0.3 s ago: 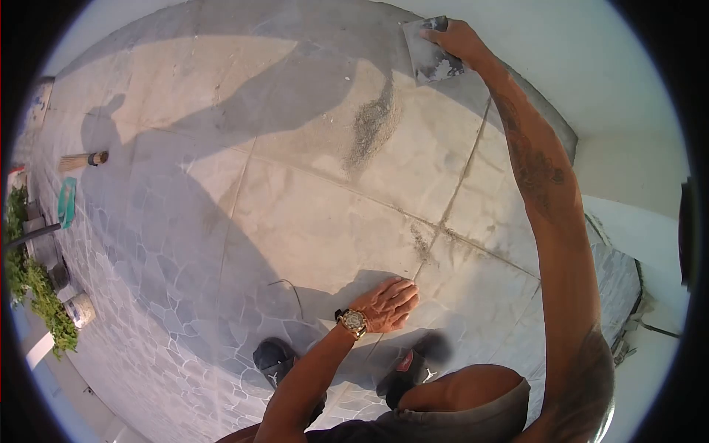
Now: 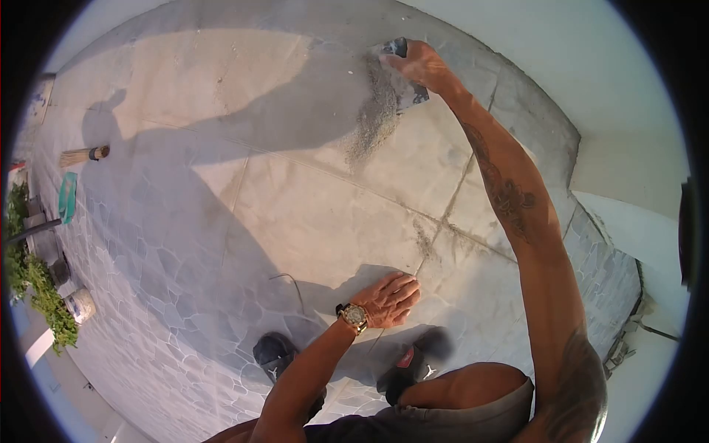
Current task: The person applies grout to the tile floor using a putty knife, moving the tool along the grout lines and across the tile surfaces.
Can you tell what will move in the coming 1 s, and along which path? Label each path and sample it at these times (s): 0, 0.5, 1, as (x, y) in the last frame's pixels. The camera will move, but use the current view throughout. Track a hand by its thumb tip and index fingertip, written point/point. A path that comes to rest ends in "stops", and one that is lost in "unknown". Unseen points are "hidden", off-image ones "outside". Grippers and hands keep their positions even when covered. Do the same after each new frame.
wide metal putty knife: (401, 78) (419, 75) (464, 128)
right hand: (389, 56)/(400, 52) (403, 56)/(421, 59) (449, 102)/(457, 104)

